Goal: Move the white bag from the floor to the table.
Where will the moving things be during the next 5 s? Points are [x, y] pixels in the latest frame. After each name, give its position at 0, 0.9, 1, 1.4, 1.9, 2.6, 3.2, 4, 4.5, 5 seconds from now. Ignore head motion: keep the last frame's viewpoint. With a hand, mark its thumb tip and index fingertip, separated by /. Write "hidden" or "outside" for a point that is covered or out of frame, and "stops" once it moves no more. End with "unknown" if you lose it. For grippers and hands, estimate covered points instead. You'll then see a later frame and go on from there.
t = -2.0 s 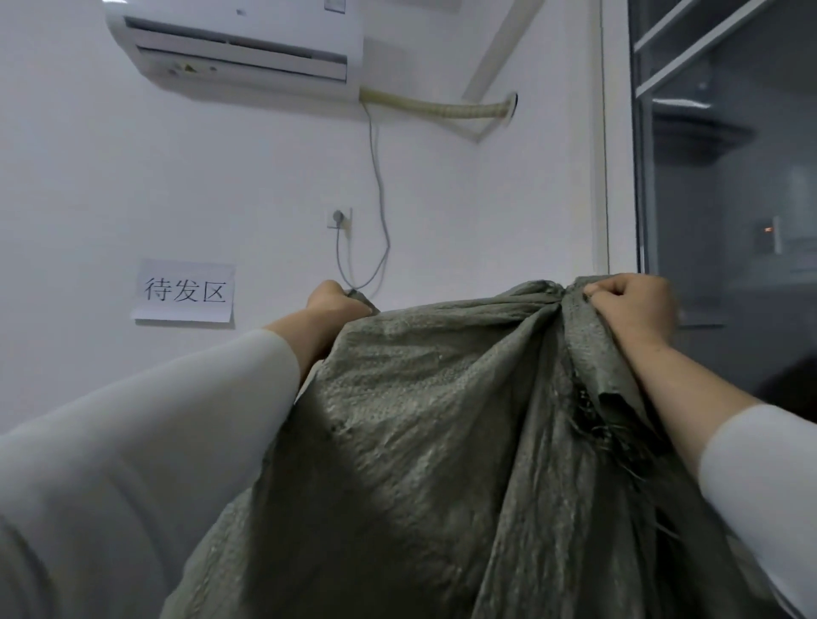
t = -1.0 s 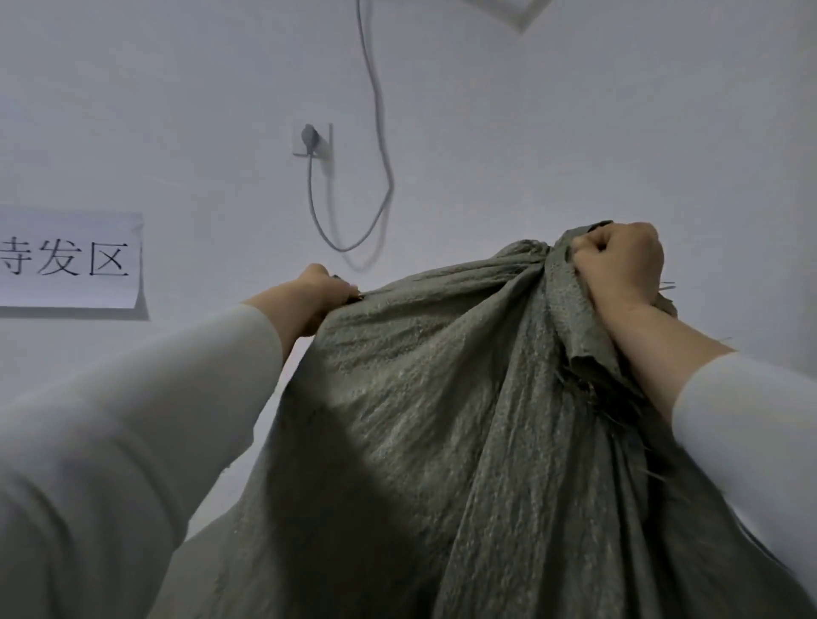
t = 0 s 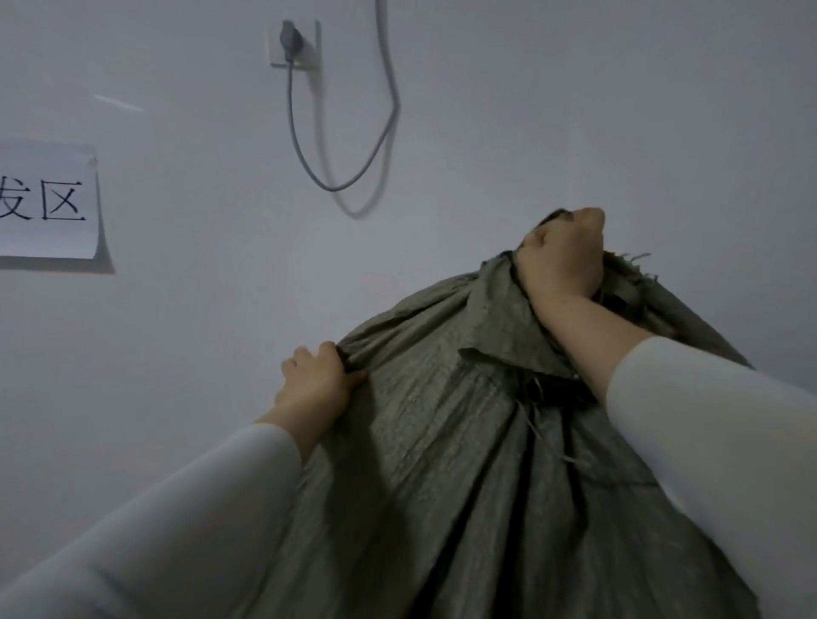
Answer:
large green woven sack: [498, 485] [505, 602] outside outside outside outside stops
left hand: [366, 366]/[334, 352] [397, 402]/[359, 374] [399, 418]/[362, 380] [420, 432]/[373, 412] [344, 502]/[339, 473] unknown
right hand: [548, 234]/[559, 225] [471, 307]/[491, 256] [408, 428]/[407, 375] [446, 488]/[451, 427] [370, 555]/[395, 461] unknown

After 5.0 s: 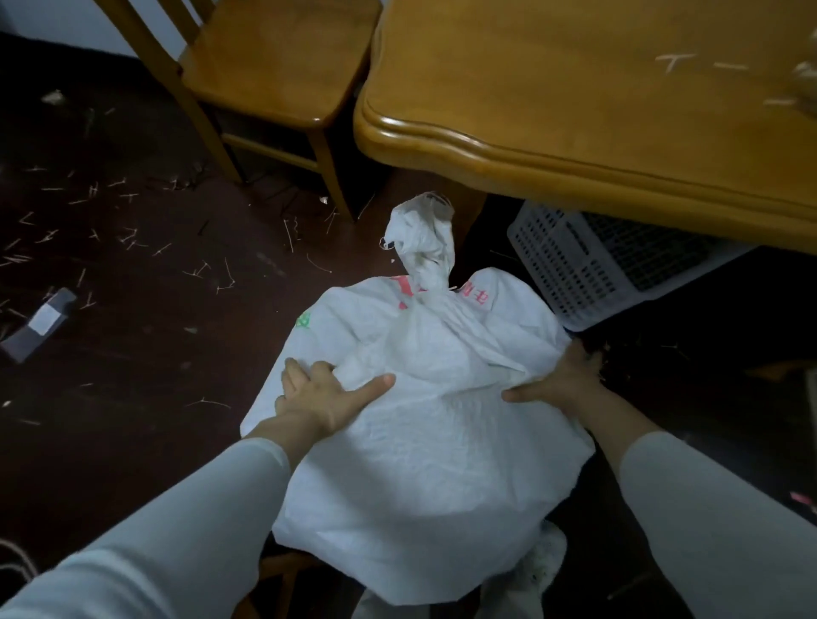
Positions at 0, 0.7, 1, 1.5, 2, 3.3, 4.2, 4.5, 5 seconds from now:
white woven sack: [421, 428] [423, 424] [430, 434] [536, 451] outside hidden hidden outside outside
left hand: [388, 375]/[329, 364] [410, 410]/[366, 440] [403, 436]/[372, 470] [709, 600]/outside unknown
right hand: [490, 396]/[557, 337] [553, 442]/[567, 440] [592, 486]/[599, 487] outside unknown

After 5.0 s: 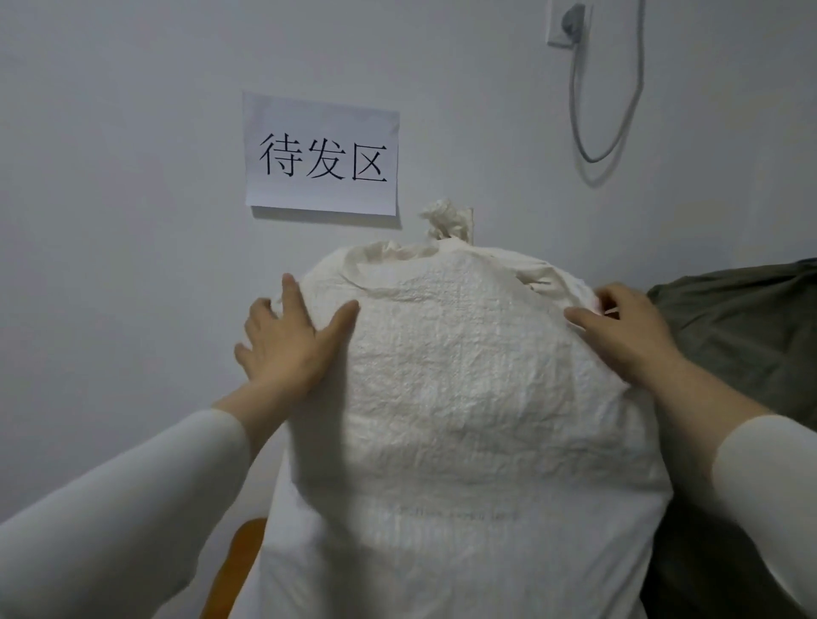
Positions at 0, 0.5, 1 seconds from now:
left hand: [352, 304]/[287, 273] [401, 344]/[335, 319] [415, 411]/[371, 351]
right hand: [566, 310]/[585, 303] [608, 380]/[640, 392] [557, 377]/[588, 335]

